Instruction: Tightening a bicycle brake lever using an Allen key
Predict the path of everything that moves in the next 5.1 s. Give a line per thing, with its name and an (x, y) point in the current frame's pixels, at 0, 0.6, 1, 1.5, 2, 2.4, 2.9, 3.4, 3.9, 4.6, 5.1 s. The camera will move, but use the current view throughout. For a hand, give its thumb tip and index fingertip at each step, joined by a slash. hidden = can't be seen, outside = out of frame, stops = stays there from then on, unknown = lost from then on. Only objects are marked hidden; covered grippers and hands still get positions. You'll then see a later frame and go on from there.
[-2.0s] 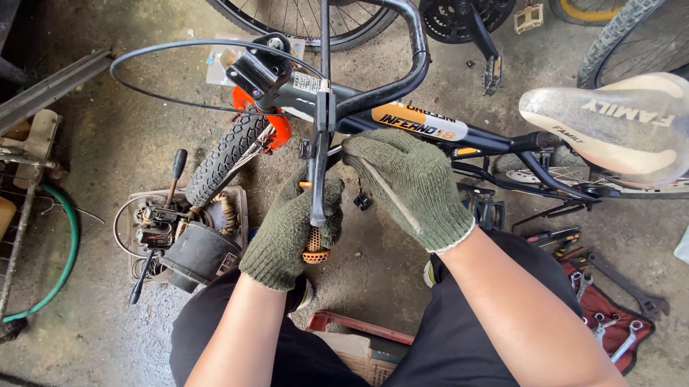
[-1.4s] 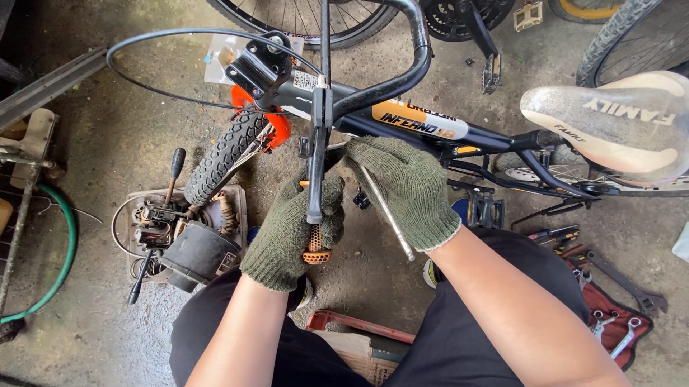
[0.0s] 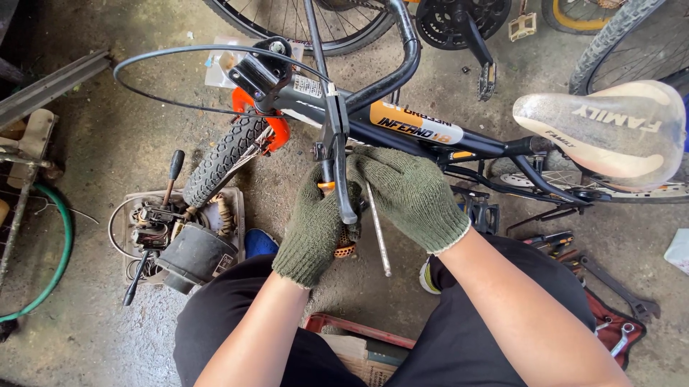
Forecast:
long silver Allen key: (375, 213) (384, 228) (389, 117) (374, 98) (353, 57) (414, 61) (402, 118) (405, 179) (408, 188) (406, 190) (402, 192)
black and orange Inferno bicycle: (398, 125) (397, 126) (383, 131) (377, 140) (435, 144) (384, 131) (363, 121) (399, 130) stops
black brake lever: (338, 145) (340, 148) (347, 150) (349, 155) (345, 157) (338, 153) (320, 140) (320, 136) (329, 142) (337, 144) (330, 143)
left hand: (328, 219)/(327, 204) (367, 188)/(361, 168) (356, 194)/(350, 180) (349, 197)/(344, 193) (351, 201)/(349, 189) (348, 194)/(349, 173) (347, 186)/(333, 205) (349, 186)/(332, 209) (352, 189)/(334, 211) (353, 188)/(346, 185) (354, 186)/(344, 196)
right hand: (363, 183)/(357, 159) (363, 261)/(355, 192) (393, 92)/(399, 113) (378, 44)/(369, 42) (357, 71)/(365, 57) (392, 67)/(409, 30) (374, 137)/(382, 117) (363, 174)/(362, 138) (365, 153)/(356, 139) (355, 152)/(354, 148) (359, 153)/(354, 151)

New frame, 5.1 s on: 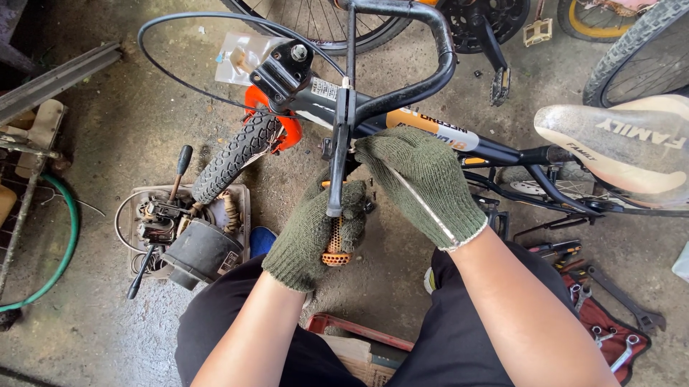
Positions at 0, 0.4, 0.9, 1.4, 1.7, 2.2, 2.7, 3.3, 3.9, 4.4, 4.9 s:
long silver Allen key: (411, 191) (391, 209) (418, 163) (423, 185) (449, 238) (415, 240) (386, 192) (323, 163) (322, 124) (320, 149) (319, 160)
black and orange Inferno bicycle: (411, 125) (412, 127) (415, 126) (414, 127) (413, 125) (402, 131) (403, 134) (362, 115) (419, 144) (397, 141) (402, 137)
black brake lever: (341, 140) (345, 144) (363, 152) (364, 165) (361, 192) (322, 206) (319, 172) (293, 169) (318, 189) (305, 190) (304, 196)
left hand: (363, 184)/(353, 194) (366, 186)/(357, 187) (370, 188)/(361, 192) (369, 197)/(367, 191) (361, 209)/(358, 202) (333, 220)/(328, 221) (333, 209)/(328, 207) (318, 207)/(311, 193) (317, 215)/(313, 190) (269, 208)/(279, 175) (276, 206)/(292, 175)
right hand: (370, 151)/(365, 149) (374, 159)/(369, 157) (374, 161)/(376, 168) (374, 169)/(373, 167) (371, 182)/(356, 166) (348, 182)/(320, 165) (353, 196)/(337, 163) (327, 140)/(315, 137) (312, 77)/(323, 105) (315, 94)/(315, 89) (316, 100)/(313, 96)

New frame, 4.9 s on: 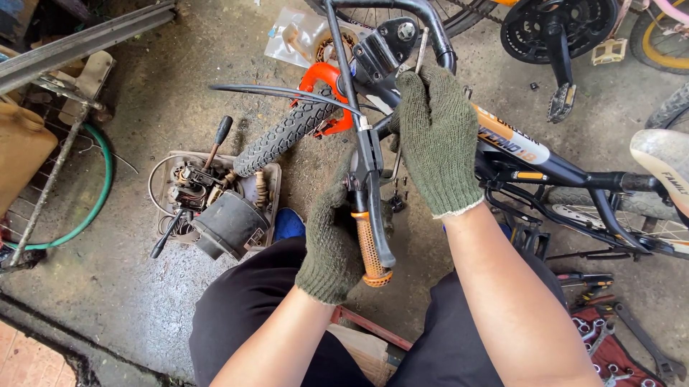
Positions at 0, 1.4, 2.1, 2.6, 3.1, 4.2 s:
long silver Allen key: (401, 145) (453, 166) (426, 212) (414, 233) (401, 238) (427, 266)
black brake lever: (370, 181) (356, 173) (358, 172) (359, 172) (355, 171) (368, 161)
left hand: (342, 186)/(359, 157) (345, 177)/(368, 162) (347, 174)/(372, 165) (345, 176)/(372, 170) (338, 175)/(361, 171) (339, 168)/(369, 177)
right hand: (414, 81)/(410, 77) (402, 173)/(406, 161) (411, 199)/(386, 169) (400, 208)/(390, 191) (395, 206)/(378, 187) (407, 280)/(383, 240)

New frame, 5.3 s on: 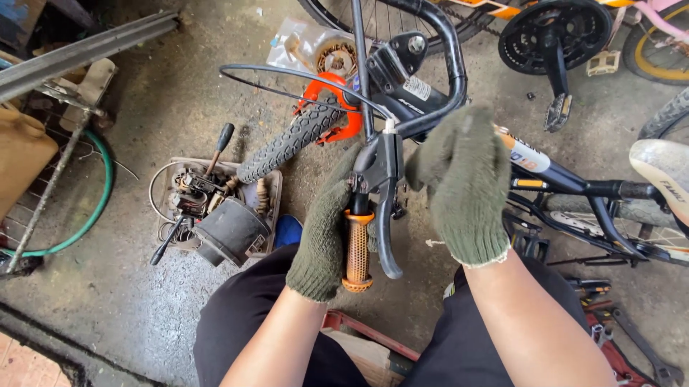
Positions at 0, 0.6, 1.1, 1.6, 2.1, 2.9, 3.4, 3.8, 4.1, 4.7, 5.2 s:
long silver Allen key: (436, 243) (475, 146) (443, 187) (401, 233) (430, 188) (464, 136) (435, 198) (415, 237) (413, 240) (460, 131) (440, 138)
black and orange Inferno bicycle: (511, 154) (489, 139) (486, 139) (484, 136) (482, 137) (483, 141) (479, 138) (478, 134) (480, 132) (488, 130) (486, 132)
black brake lever: (388, 183) (352, 169) (344, 175) (352, 177) (356, 171) (370, 181) (354, 180) (352, 186) (364, 190) (431, 177) (408, 175)
left hand: (351, 181)/(367, 145) (339, 182)/(361, 154) (340, 192)/(363, 172) (339, 185)/(363, 171) (335, 180)/(360, 168) (342, 184)/(353, 156) (344, 185)/(346, 164) (364, 187)/(350, 162) (395, 215)/(354, 157) (411, 199)/(381, 155) (373, 198)/(367, 184)
right hand: (476, 110)/(448, 152) (462, 128)/(436, 152) (464, 125)/(433, 169) (430, 176)/(419, 201) (411, 108)/(405, 152) (425, 122)/(417, 166) (417, 177)/(409, 185) (401, 194)/(394, 180) (402, 194)/(393, 185) (402, 167)/(400, 153) (384, 162)/(385, 165)

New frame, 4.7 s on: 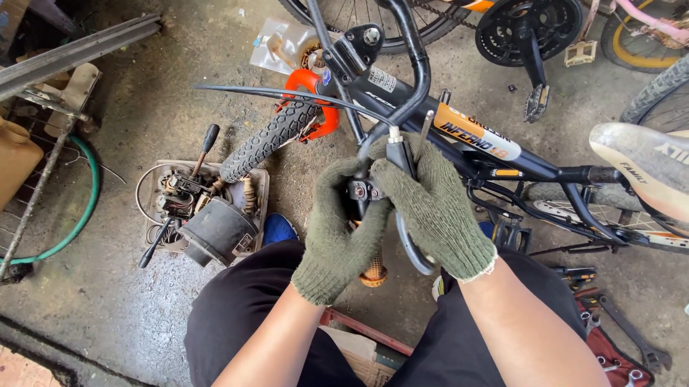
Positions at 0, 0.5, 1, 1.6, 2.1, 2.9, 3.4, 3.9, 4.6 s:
long silver Allen key: (424, 131) (406, 139) (390, 158) (394, 163) (385, 159) (406, 204) (389, 207) (401, 203) (413, 181)
black brake lever: (401, 177) (379, 176) (364, 179) (364, 176) (357, 173) (325, 180) (329, 179) (330, 183) hidden
left hand: (383, 200)/(354, 157) (346, 199)/(342, 186) (333, 208)/(317, 186) (325, 211)/(341, 176) (336, 171)/(354, 176) (316, 182)/(346, 166) (319, 181)/(345, 167) (310, 210)/(329, 198) unknown
right hand: (369, 169)/(370, 155) (353, 164)/(354, 167) (345, 170)/(355, 187) (337, 164)/(341, 175) (343, 156)/(334, 162) (378, 195)/(369, 157) (363, 188)/(356, 159) (389, 177)/(374, 160) (387, 173)/(370, 175)

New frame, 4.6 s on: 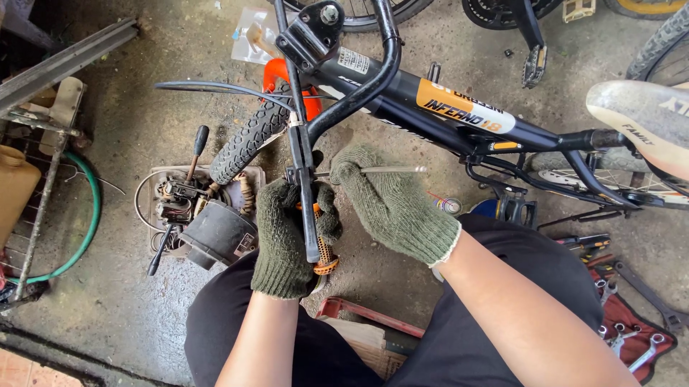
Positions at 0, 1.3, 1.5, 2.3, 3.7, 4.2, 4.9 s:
long silver Allen key: (377, 170) (360, 238) (354, 237) (368, 225) (340, 173) (350, 176) (360, 204)
right hand: (346, 165)/(332, 168) (334, 202)/(323, 188) (330, 196)/(317, 183) (336, 196)/(326, 182) (348, 201)/(323, 179) (347, 169)/(337, 146) (344, 154)/(337, 154)

